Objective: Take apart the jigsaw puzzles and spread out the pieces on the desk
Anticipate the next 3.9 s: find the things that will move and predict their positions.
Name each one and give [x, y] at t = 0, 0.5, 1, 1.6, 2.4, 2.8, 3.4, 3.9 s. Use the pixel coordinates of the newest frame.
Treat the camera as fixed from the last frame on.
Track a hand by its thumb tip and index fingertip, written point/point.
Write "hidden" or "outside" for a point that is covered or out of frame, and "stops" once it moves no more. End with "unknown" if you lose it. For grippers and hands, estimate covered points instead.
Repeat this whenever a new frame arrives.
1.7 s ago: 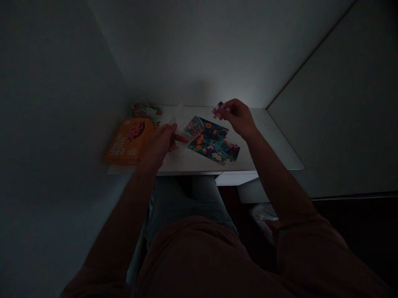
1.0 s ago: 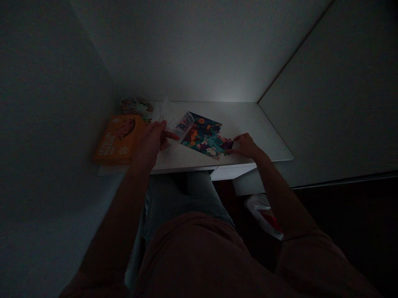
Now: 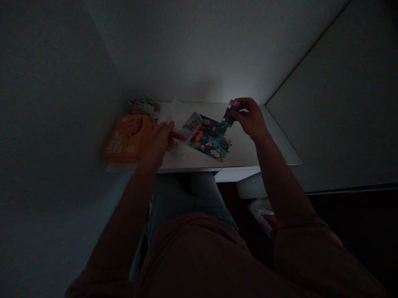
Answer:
clear plastic zip bag: [183, 126] [175, 137] [184, 132] [185, 134] [184, 135] stops
teal and pink puzzle section: [224, 144] [224, 144] [225, 145] [226, 142] [226, 109] hidden hidden hidden
pale floral puzzle section: hidden hidden hidden hidden [218, 153] [218, 153] [221, 154] [220, 108]
right hand: [225, 112]/[232, 101] [209, 124]/[215, 117] [220, 157]/[225, 143] [223, 147]/[228, 138] [219, 107]/[229, 103] [191, 115]/[192, 103] [219, 159]/[224, 153] [218, 114]/[220, 108]

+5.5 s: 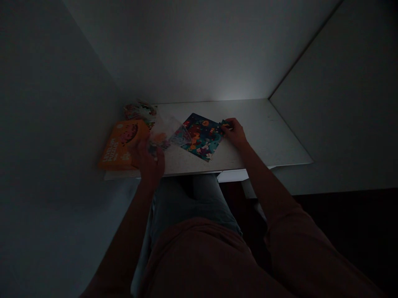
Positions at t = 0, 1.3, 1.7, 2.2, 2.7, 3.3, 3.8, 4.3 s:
clear plastic zip bag: [167, 135] [179, 140] [178, 142] [174, 141] [170, 141] [162, 148] [164, 149] [169, 145]
long teal puzzle strip: [219, 137] [211, 60] [180, 80] [182, 120] hidden hidden hidden hidden
dark blue puzzle section: hidden hidden hidden hidden [209, 127] [212, 125] [211, 119] [195, 102]
left hand: [156, 147]/[146, 132] [172, 132]/[169, 124] [174, 132]/[171, 123] unknown
right hand: [220, 126]/[224, 123] [198, 37]/[208, 16] [162, 62]/[166, 40] [161, 98]/[172, 87] [196, 124]/[200, 120] [210, 131]/[220, 124] [214, 120]/[217, 119] [189, 103]/[198, 99]

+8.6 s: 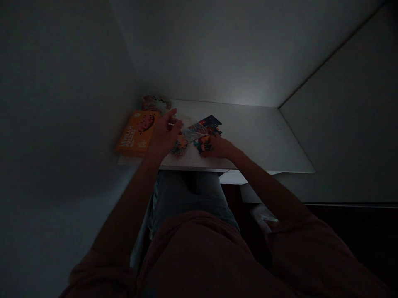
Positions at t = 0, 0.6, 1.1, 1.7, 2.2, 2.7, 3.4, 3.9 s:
clear plastic zip bag: [184, 137] [184, 137] [184, 138] [179, 139] [178, 138] stops
colorful jigsaw puzzle: [206, 134] [206, 135] [205, 133] [204, 130] [201, 131] [201, 131] [204, 131] [203, 125]
left hand: [180, 123]/[179, 110] [181, 122]/[180, 110] [178, 122]/[177, 110] [171, 121]/[172, 109] [169, 123]/[170, 111] [168, 124]/[169, 111] [163, 129]/[163, 119] [168, 126]/[167, 114]
right hand: [201, 156]/[202, 142] [203, 157]/[198, 138] [200, 147]/[194, 138] [199, 153]/[193, 143] [204, 138]/[205, 133] [203, 121]/[202, 116] [206, 128]/[215, 118] [208, 108]/[208, 103]

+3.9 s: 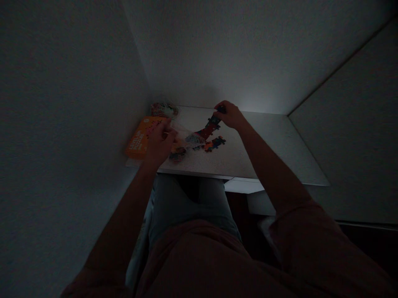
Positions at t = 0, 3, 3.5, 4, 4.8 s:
clear plastic zip bag: [182, 142] [174, 144] [174, 143] [175, 145] [177, 147]
orange and blue puzzle section: [217, 143] [218, 141] [218, 144] [221, 136] hidden
left hand: [174, 131]/[174, 120] [160, 127]/[161, 120] [161, 126]/[163, 119] unknown
right hand: [214, 114]/[214, 109] [218, 144]/[219, 137] [219, 151]/[221, 143] [217, 138]/[225, 132] [212, 155]/[209, 146]

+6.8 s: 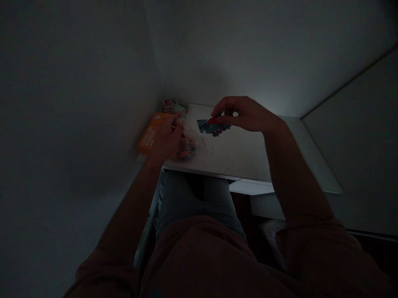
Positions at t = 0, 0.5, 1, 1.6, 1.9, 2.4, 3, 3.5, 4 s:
clear plastic zip bag: [188, 144] [187, 143] [185, 142] [191, 144] [196, 145] stops
colorful jigsaw puzzle: [221, 131] [221, 131] [226, 133] [236, 136] [234, 136] [232, 135] [238, 141] [230, 122] hidden
dark blue corner puzzle piece: hidden hidden hidden [244, 125] [210, 130] hidden hidden hidden hidden
left hand: [180, 124]/[183, 115] [176, 124]/[178, 115] [173, 125]/[175, 117] [186, 122]/[191, 115] [194, 124]/[197, 113] [188, 126]/[191, 116] [191, 126]/[194, 117] stops
right hand: [210, 123]/[212, 116] [209, 120]/[207, 116] [221, 136]/[228, 132] [234, 126]/[243, 122] [211, 130]/[213, 124] [226, 138]/[233, 135] [236, 144]/[242, 142] [227, 126]/[230, 121] [206, 141]/[203, 131]

